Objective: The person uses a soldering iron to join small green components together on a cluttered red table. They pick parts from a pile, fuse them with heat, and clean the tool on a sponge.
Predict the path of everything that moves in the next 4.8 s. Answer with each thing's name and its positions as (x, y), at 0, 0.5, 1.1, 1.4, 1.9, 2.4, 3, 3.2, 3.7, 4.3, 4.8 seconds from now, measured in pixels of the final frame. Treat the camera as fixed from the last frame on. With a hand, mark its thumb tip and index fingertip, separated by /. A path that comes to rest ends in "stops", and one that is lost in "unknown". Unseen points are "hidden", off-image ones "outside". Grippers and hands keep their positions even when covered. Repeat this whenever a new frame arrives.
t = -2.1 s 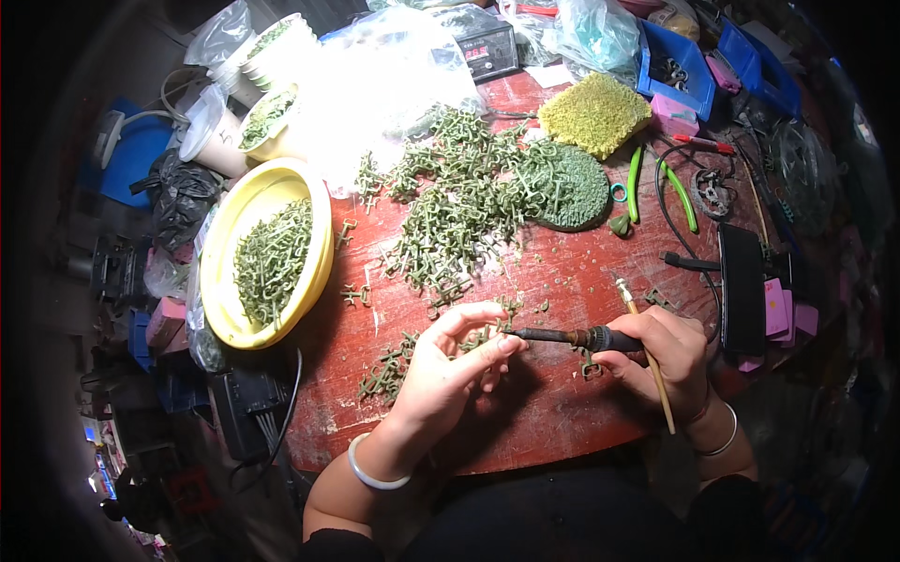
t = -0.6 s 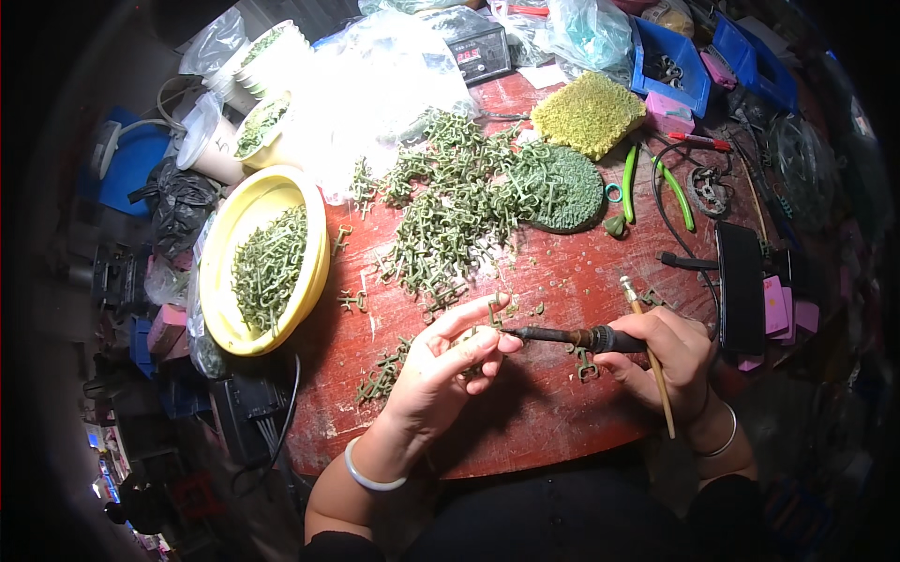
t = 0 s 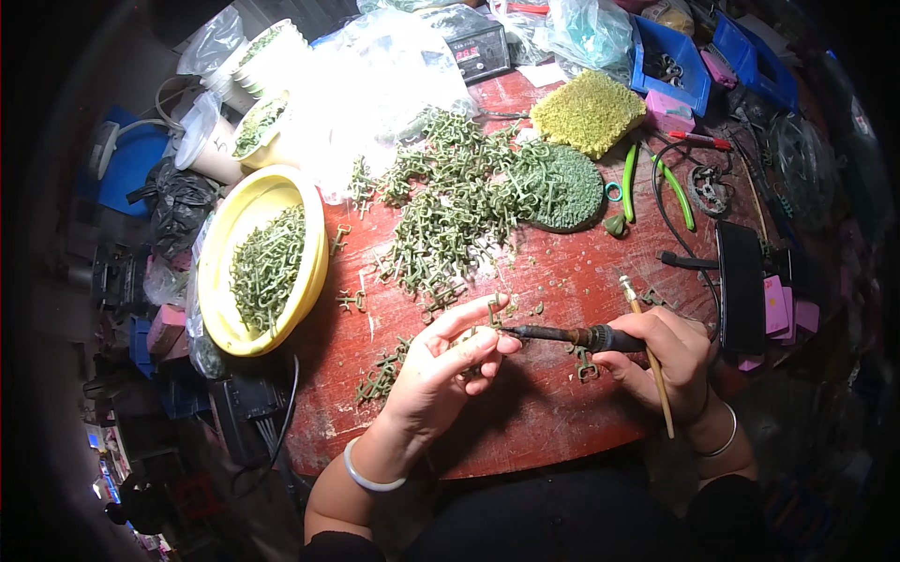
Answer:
black soldering iron: (584, 337) (613, 298) (609, 288) (601, 277) (516, 273) (565, 245) (570, 266) (594, 272) (614, 353) stops
craft knife with wooden handle: (652, 357) (675, 334) (672, 333) (660, 314) (587, 315) (630, 300) (633, 307) (650, 297) (636, 330) (648, 325) (650, 328)
green looped component: (510, 308) (510, 308) (510, 308) (510, 308) (510, 308) (510, 308) (510, 308) (503, 318) (521, 325) (538, 337) (542, 342)
right hand: (594, 360)/(616, 332) (618, 324)/(643, 302) (618, 314)/(642, 301) (611, 301)/(632, 290) (537, 302)/(558, 279) (584, 278)/(601, 259) (585, 294)/(602, 271) (596, 305)/(608, 266) (580, 342)/(570, 327) (602, 352)/(584, 332) (598, 350)/(582, 332)

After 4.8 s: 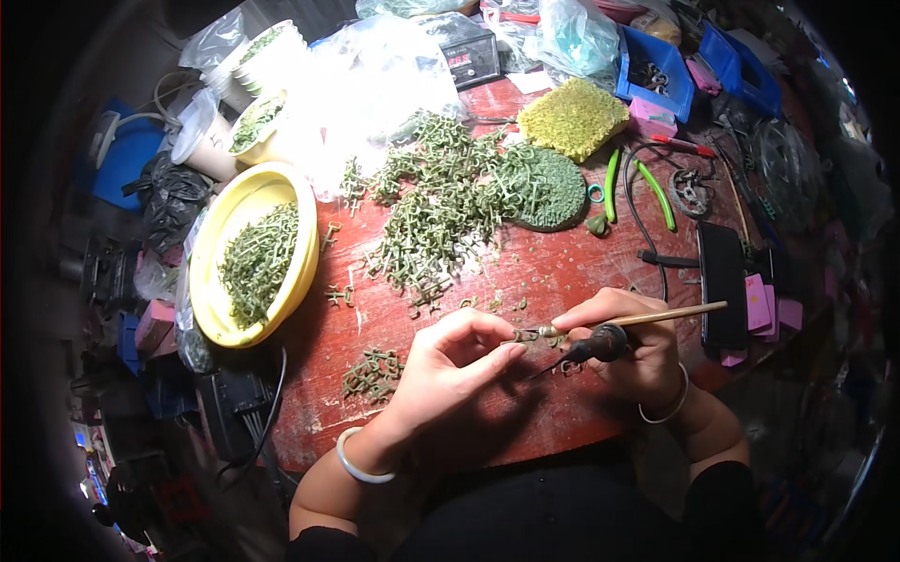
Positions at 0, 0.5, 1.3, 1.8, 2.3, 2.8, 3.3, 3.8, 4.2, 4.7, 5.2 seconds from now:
black soldering iron: (593, 347) (584, 366) (579, 379) (579, 376) (584, 376) (596, 361) (592, 367) (580, 371) (600, 324) (585, 299) (582, 295)
craft knife with wooden handle: (630, 320) (625, 331) (623, 341) (622, 340) (625, 340) (632, 331) (630, 333) (625, 334) (639, 312) (633, 298) (634, 296)
green looped component: (525, 336) (518, 336) (515, 336) (514, 333) (516, 331) (518, 332) (519, 330) (503, 327) (498, 343) (491, 363) (484, 383)
left hand: (511, 355)/(514, 337) (507, 348)/(505, 334) (506, 346)/(500, 334) (506, 341)/(495, 336) (506, 342)/(498, 336) (508, 347)/(503, 337) (503, 346)/(501, 333) (493, 342)/(484, 323) (504, 376)/(499, 361) (524, 325)/(510, 315) (483, 324)/(484, 312)
right hand: (579, 343)/(563, 325) (584, 348)/(557, 335) (580, 352)/(555, 340) (578, 354)/(556, 336) (579, 352)/(557, 335) (568, 337)/(562, 327) (578, 343)/(563, 329) (568, 350)/(554, 336) (591, 331)/(573, 312) (580, 315)/(574, 300) (582, 314)/(575, 298)

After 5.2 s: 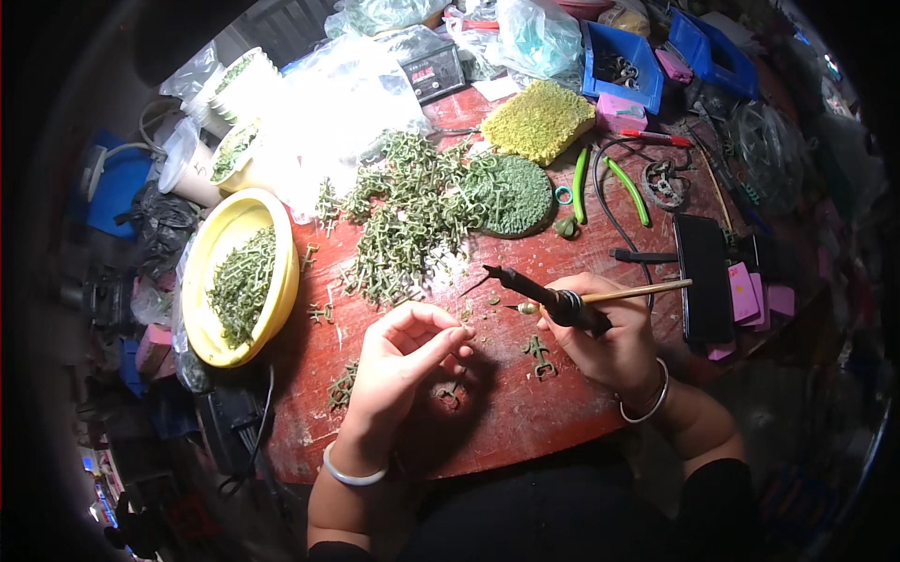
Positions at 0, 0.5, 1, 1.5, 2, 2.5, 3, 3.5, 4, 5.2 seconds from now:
black soldering iron: (551, 299) (552, 349) (546, 355) (549, 376) (558, 393) (560, 382) (563, 383) (562, 378) (554, 383) (556, 387)
craft knife with wooden handle: (605, 296) (596, 320) (594, 324) (596, 337) (592, 349) (594, 343) (596, 342) (597, 341) (594, 347) (595, 349)
tiny green fragment: (465, 322) (491, 344) (493, 347) (488, 344) (485, 346) (485, 345) (485, 345) (485, 340) hidden hidden
left hand: (457, 333)/(457, 321) (477, 348)/(476, 320) (478, 352)/(476, 322) (483, 353)/(477, 321) (477, 354)/(469, 323) stops
right hand: (553, 317)/(544, 303) (547, 348)/(529, 330) (543, 351)/(527, 333) (549, 351)/(525, 338) (549, 366)/(521, 347) (557, 360)/(521, 343) stops

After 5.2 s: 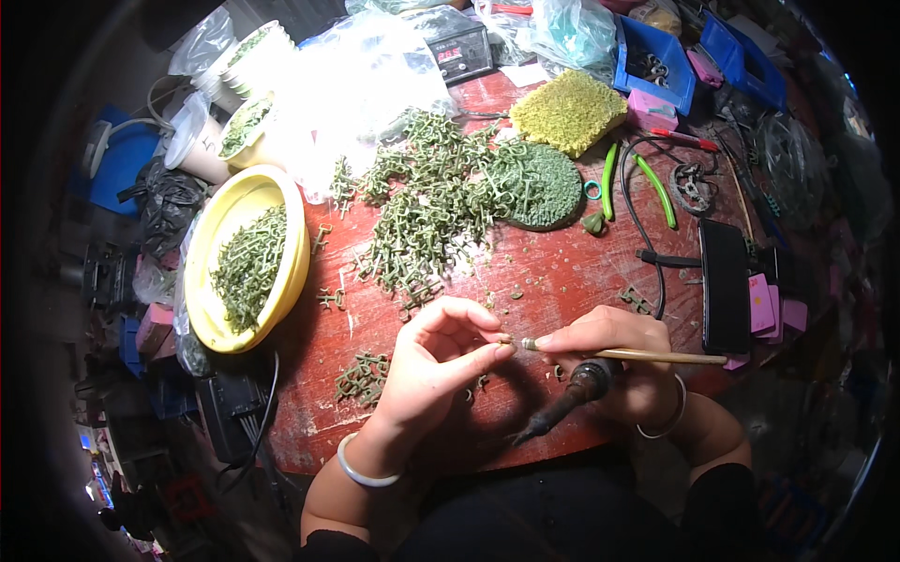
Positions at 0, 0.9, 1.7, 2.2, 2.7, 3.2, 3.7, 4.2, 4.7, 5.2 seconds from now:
black soldering iron: (578, 391) (577, 389) (577, 392) (588, 381) (593, 364) (593, 359) (587, 358) (580, 359) (573, 360) (567, 360)
craft knife with wooden handle: (620, 354) (619, 354) (621, 354) (628, 345) (632, 335) (633, 331) (631, 332) (630, 332) stops
right hand: (575, 360)/(548, 345) (573, 362)/(549, 346) (570, 364)/(548, 345) (574, 351)/(556, 337) (565, 342)/(559, 328) (564, 344)/(562, 323) (571, 342)/(560, 323) (572, 343)/(558, 322) (567, 349)/(557, 324) (564, 352)/(554, 326)

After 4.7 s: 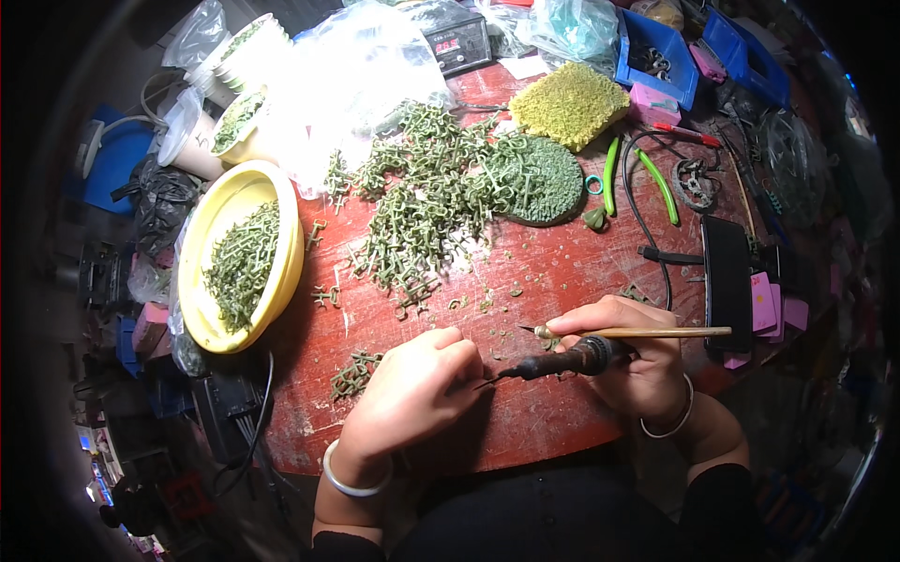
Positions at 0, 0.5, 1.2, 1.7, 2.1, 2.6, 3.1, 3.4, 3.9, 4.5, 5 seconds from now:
black soldering iron: (574, 360) (568, 359) (564, 362) stops
left hand: (478, 387)/(467, 372) (491, 397)/(485, 376) (497, 407)/(494, 384) (494, 391)/(505, 374) (501, 389)/(507, 373) (504, 398)/(507, 381) (506, 421)/(503, 392) (498, 411)/(504, 386) (506, 405)/(519, 383) stops

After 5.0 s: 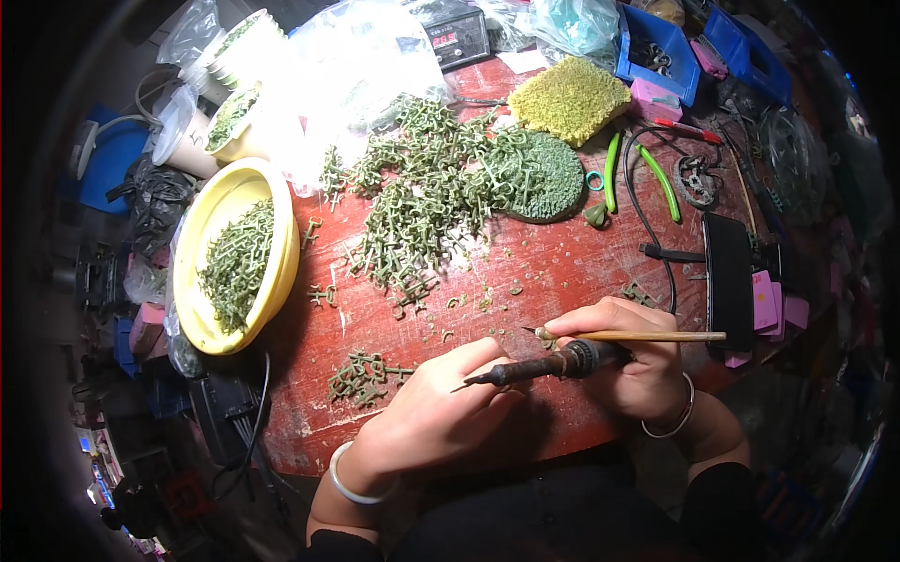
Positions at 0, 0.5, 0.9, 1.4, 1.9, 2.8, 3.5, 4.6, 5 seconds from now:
black soldering iron: (558, 364) (560, 366) (558, 368) (560, 348) (553, 324) (553, 323) (559, 329) (569, 326) (558, 340)
craft knife with wooden handle: (627, 336) (627, 337) (627, 339) (626, 328) (622, 312) (619, 310) (625, 315) (632, 337) (616, 340)
green looped component: hidden hidden hidden (514, 403) (444, 398) (460, 355) (497, 380) stops
left hand: (508, 402)/(522, 379) (517, 406)/(526, 381) (515, 416)/(527, 385) (505, 424)/(537, 384) (448, 415)/(457, 384) (453, 375)/(458, 332) (483, 398)/(497, 371) (456, 385)/(475, 372) (460, 390)/(476, 374)
right hand: (563, 352)/(557, 327) (562, 355)/(556, 329) (562, 353)/(556, 329) (569, 350)/(558, 320) (576, 335)/(562, 313) (573, 333)/(557, 312) (575, 338)/(560, 311) (595, 349)/(602, 314) (585, 358)/(589, 322)

